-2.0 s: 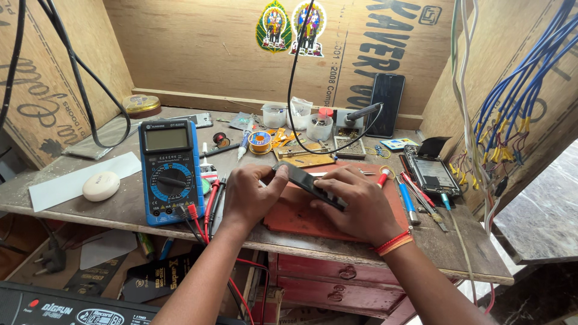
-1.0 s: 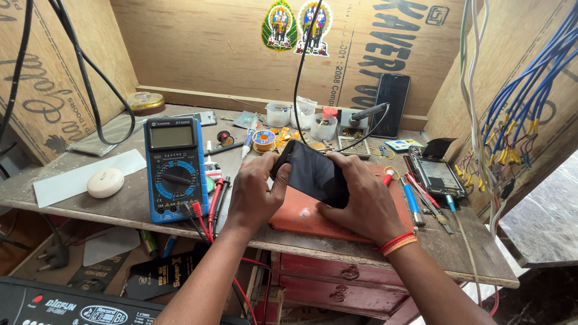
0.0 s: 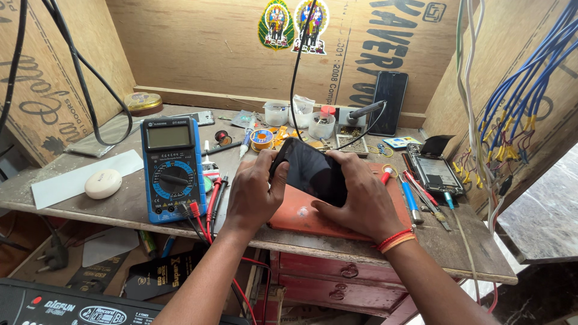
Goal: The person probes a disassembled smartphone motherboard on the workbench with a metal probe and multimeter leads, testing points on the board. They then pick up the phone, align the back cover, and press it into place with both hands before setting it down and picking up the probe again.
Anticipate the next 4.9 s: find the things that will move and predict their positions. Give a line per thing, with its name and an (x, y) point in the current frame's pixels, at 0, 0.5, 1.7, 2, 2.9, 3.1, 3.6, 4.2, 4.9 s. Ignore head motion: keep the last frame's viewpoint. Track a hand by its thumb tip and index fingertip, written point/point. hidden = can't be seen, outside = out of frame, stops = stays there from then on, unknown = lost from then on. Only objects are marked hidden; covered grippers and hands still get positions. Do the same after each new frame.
left hand: (286, 163)/(279, 159) (284, 161)/(276, 158) (291, 163)/(272, 152) (289, 163)/(268, 148) (292, 164)/(271, 149) (293, 165)/(273, 150) (289, 163)/(271, 152) (280, 161)/(274, 171) (281, 159)/(273, 169)
right hand: (316, 204)/(330, 151) (318, 204)/(326, 150) (330, 184)/(335, 167) (328, 187)/(330, 180) (309, 201)/(326, 144) (310, 199)/(323, 145) (314, 199)/(328, 155) (315, 197)/(333, 157) (308, 204)/(328, 150)

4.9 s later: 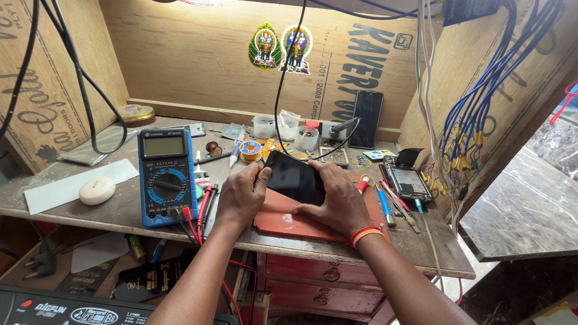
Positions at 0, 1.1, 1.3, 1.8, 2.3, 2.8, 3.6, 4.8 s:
black smartphone: (294, 178) (294, 177) (303, 169) (330, 155) (318, 159) (329, 156) (365, 157) (381, 121)
left hand: (269, 169)/(260, 179) (277, 171)/(264, 179) (267, 163)/(262, 172) (290, 203)/(282, 203) (296, 186)/(285, 190) (298, 187)/(286, 195) stops
right hand: (294, 211)/(312, 160) (300, 201)/(314, 161) (305, 194)/(326, 155) (323, 181)/(349, 145) (314, 186)/(337, 149) (317, 181)/(346, 149) (336, 172)/(372, 152) (356, 117)/(403, 105)

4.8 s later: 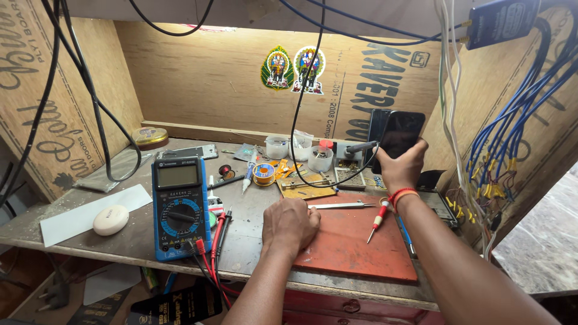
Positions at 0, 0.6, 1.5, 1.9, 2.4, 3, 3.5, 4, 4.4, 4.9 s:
black smartphone: (398, 140) (389, 138) (384, 141) stops
metal tweezers: (340, 206) (340, 206) (340, 206) (340, 206) (340, 206) (340, 206) (341, 211) (339, 205) (320, 195) (316, 197)
left hand: (314, 210)/(302, 219) (314, 211)/(301, 221) (315, 210)/(303, 219) (315, 210)/(302, 220) (313, 209)/(301, 220) (313, 208)/(310, 206) (313, 206)/(309, 202) (307, 197)/(306, 197) (285, 191)/(286, 185) (281, 192)/(280, 184)
right hand: (371, 135)/(421, 123) (360, 132)/(406, 123) (365, 129)/(416, 108) (383, 161)/(386, 153) (375, 226)/(372, 223) (389, 215)/(382, 216) (389, 212)/(381, 211) (388, 205)/(388, 198) (402, 196)/(404, 193) (358, 199)/(359, 194)

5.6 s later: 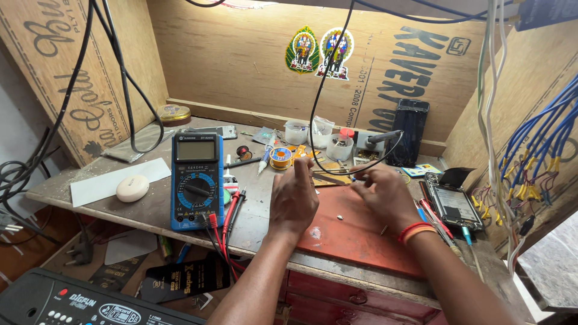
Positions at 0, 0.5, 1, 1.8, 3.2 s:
metal tweezers: (332, 179) (345, 178) (375, 186) (370, 176) (369, 182)
left hand: (309, 173)/(308, 165) (307, 174)/(305, 171) (308, 183)/(305, 182) stops
right hand: (351, 184)/(354, 172) (348, 194)/(349, 189) (368, 191)/(362, 197) (355, 177)/(355, 187) (352, 187)/(354, 196)

